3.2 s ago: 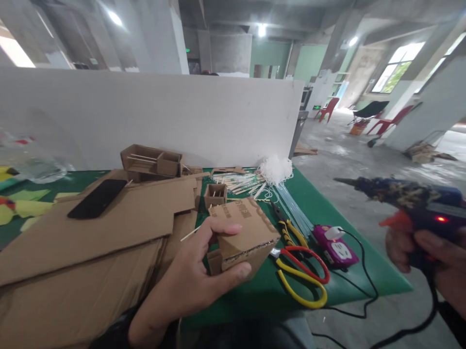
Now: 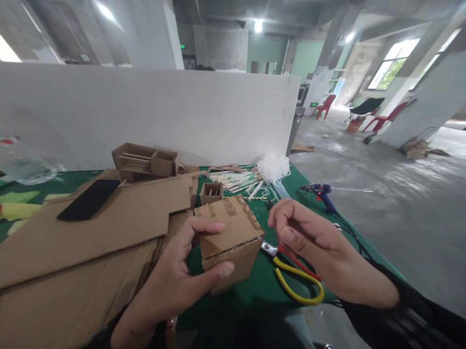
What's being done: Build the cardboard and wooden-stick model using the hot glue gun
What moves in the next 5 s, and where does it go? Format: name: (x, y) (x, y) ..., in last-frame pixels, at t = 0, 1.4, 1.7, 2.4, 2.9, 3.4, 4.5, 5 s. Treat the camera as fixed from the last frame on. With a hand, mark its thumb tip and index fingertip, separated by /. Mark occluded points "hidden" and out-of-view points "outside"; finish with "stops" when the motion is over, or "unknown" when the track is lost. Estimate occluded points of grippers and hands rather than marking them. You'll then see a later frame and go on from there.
right hand: (278, 223)/(281, 237) (267, 243)/(268, 252) (288, 261)/(282, 278) (313, 239)/(309, 261) (275, 244)/(266, 239) (304, 271)/(298, 291) (264, 246)/(266, 232) (271, 242)/(271, 246)

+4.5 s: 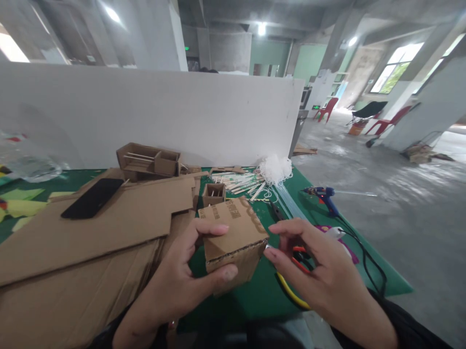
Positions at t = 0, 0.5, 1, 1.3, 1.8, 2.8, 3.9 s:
right hand: (269, 249)/(270, 235) (276, 245)/(275, 249) (278, 247)/(274, 255) (278, 245)/(275, 255) (282, 255)/(280, 264) (290, 284)/(295, 292) (283, 296)/(286, 310)

